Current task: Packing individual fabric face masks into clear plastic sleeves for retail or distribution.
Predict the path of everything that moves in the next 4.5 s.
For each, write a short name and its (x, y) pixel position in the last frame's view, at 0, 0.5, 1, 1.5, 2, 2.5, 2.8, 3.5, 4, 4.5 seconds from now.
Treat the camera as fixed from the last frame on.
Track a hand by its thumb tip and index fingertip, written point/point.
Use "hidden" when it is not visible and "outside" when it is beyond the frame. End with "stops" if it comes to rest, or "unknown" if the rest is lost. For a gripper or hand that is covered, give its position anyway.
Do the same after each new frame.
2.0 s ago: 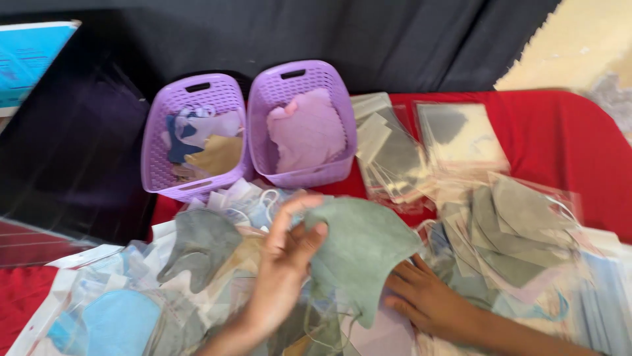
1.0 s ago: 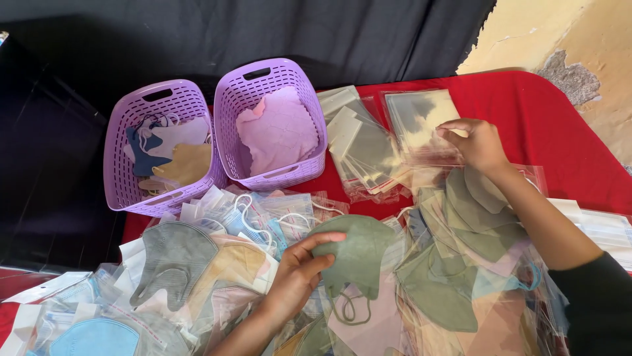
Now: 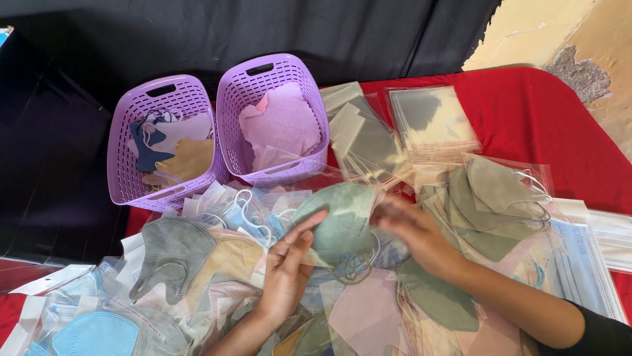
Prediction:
sage green face mask: (339, 222) (370, 203) (369, 214) (375, 241) (363, 235) (401, 185) (405, 211) (374, 242) (364, 270) (351, 249)
clear plastic sleeve: (321, 196) (292, 203) (279, 207) (361, 272) (355, 264) (357, 268) (365, 275) (359, 268) (360, 275) (331, 246)
left hand: (310, 235)/(326, 214) (292, 228)/(309, 217) (294, 249)/(295, 211) (354, 282)/(375, 277) (290, 243)/(338, 229) (326, 248)/(340, 226) (332, 259)/(349, 237) (335, 265)/(341, 229) (336, 262)/(353, 243) (261, 217)/(322, 229)
right hand: (380, 223)/(366, 202) (390, 218)/(394, 195) (399, 225)/(383, 217) (411, 200)/(377, 238) (387, 239)/(372, 233) (429, 196)/(423, 180) (433, 217)/(437, 167) (394, 236)/(386, 213) (379, 263)/(366, 235) (385, 235)/(379, 205)

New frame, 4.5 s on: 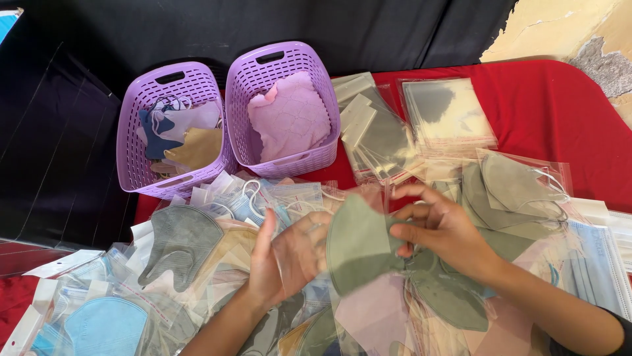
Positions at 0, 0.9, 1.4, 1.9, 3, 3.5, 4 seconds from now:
sage green face mask: (359, 243) (359, 226) (363, 241) (351, 257) (367, 228) (509, 211) (507, 214)
clear plastic sleeve: (341, 240) (362, 229) (365, 241) (355, 257) (372, 229) (512, 211) (510, 215)
left hand: (270, 208)/(331, 222) (326, 236)/(321, 206) (342, 253)/(330, 221) (352, 263)/(349, 242) (345, 255)/(337, 209) (375, 299)/(386, 271) (342, 251)/(356, 248)
right hand: (395, 231)/(390, 199) (402, 228)/(401, 220) (393, 238)/(388, 226) (393, 257)/(379, 240) (423, 223)/(417, 208) (558, 206)/(567, 170) (398, 288)/(386, 244)

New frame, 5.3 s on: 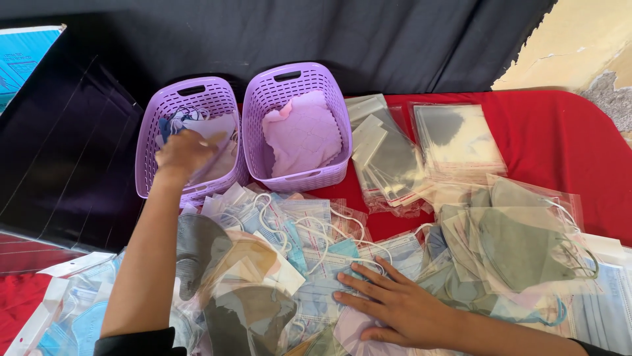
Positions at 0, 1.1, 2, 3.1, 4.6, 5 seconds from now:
tan face mask: (215, 146) (364, 264) (371, 266) (364, 276) (366, 259) (373, 262)
clear plastic sleeve: hidden hidden (456, 148) (343, 249) (361, 261) (368, 256)
left hand: (217, 144)/(201, 153) (342, 268)/(343, 239) (345, 260)/(360, 239) (338, 256)/(346, 246) (320, 244)/(317, 207) (344, 267)/(351, 239)
right hand: (360, 337)/(335, 295) (419, 245)/(397, 243) (458, 166)/(446, 155) (395, 296)/(372, 266) (403, 258)/(393, 250) (398, 256)/(389, 248)

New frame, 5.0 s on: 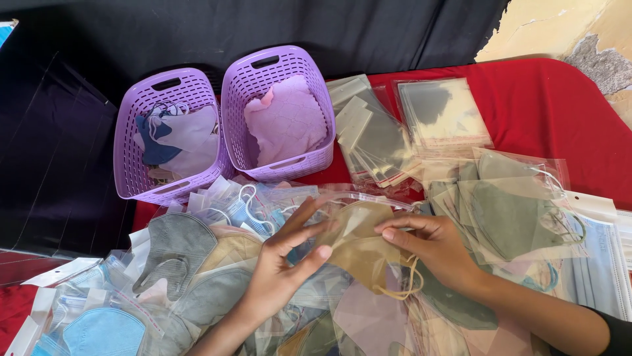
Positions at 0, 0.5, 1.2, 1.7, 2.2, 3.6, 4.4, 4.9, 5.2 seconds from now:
tan face mask: (362, 243) (357, 254) (441, 181) (416, 226) (386, 266) (368, 243) (359, 251) (352, 241) (341, 236)
clear plastic sleeve: (355, 237) (353, 239) (340, 244) (337, 258) (330, 285) (365, 243) (361, 253) (354, 242) (353, 229)
left hand: (330, 250)/(336, 221) (319, 234)/(321, 247) (325, 250)/(331, 236) (331, 259)/(336, 243) (340, 271)/(354, 257) (337, 256)/(337, 219) (348, 264)/(352, 242) (325, 242)/(326, 231) (319, 242)/(317, 234)
right hand: (387, 235)/(377, 228) (385, 252)/(374, 244) (479, 195)/(525, 138) (448, 221)/(447, 166) (404, 243)/(393, 209) (393, 237)/(384, 211) (382, 246)/(377, 238) (392, 242)/(381, 226) (434, 208)/(431, 165)

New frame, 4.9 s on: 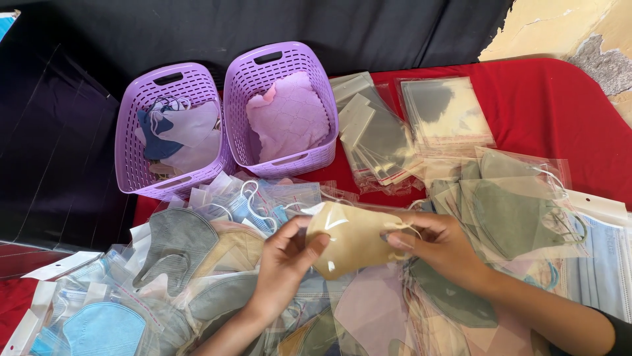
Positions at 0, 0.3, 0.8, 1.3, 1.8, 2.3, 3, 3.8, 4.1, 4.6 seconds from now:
tan face mask: (354, 238) (342, 234) (453, 203) (537, 199) (550, 200) stops
clear plastic sleeve: (355, 239) (355, 226) (459, 210) (532, 202) (548, 199) stops
pale lavender face mask: (194, 129) (194, 129) (194, 129) (194, 129) (194, 129) (194, 129) (200, 122) (167, 82) (300, 186) (328, 214)
left hand: (327, 238)/(328, 227) (321, 239)/(319, 231) (360, 286)/(367, 239) (371, 320)/(392, 274) (365, 288)/(378, 244) (311, 241)/(324, 256) (196, 130)/(196, 124) (150, 93)/(146, 99) (269, 220)/(279, 199) (308, 240)/(317, 218)
right hand: (394, 240)/(383, 223) (437, 206)/(434, 163) (513, 198)/(519, 163) (585, 206)/(599, 171) (434, 265)/(430, 219) (358, 333)/(333, 282) (357, 327)/(331, 279) (356, 328)/(330, 280) (357, 330)/(332, 278) (397, 255)/(377, 235)

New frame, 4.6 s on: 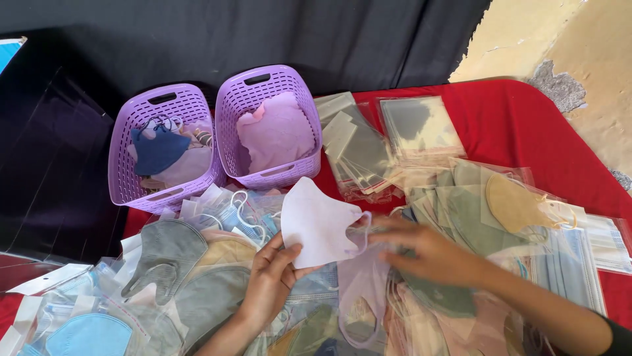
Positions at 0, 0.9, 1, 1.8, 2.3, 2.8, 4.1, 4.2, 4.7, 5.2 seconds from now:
pale lavender face mask: (316, 223) (334, 255) (336, 254) (339, 222) (335, 219) (375, 189) (368, 195) (384, 182) (395, 204) (384, 267)
clear plastic sleeve: hidden (418, 130) (422, 120) (323, 231) (327, 226) (280, 184) (331, 227) (330, 227) (342, 257) (335, 281)
left hand: (298, 247)/(306, 226) (311, 255)/(319, 233) (309, 256)/(321, 236) (318, 227)/(331, 214) (314, 227)/(324, 219) (289, 214)/(299, 198) (321, 235)/(323, 213) (322, 237)/(321, 212) (340, 266)/(346, 236) (345, 282)/(357, 260)
right hand: (381, 258)/(362, 241) (438, 129)/(434, 129) (435, 115)/(434, 112) (351, 211)/(335, 192) (352, 232)/(346, 225) (386, 190)/(387, 157) (382, 212)/(373, 191) (398, 197)/(396, 168) (410, 211)/(422, 153) (389, 266)/(363, 232)

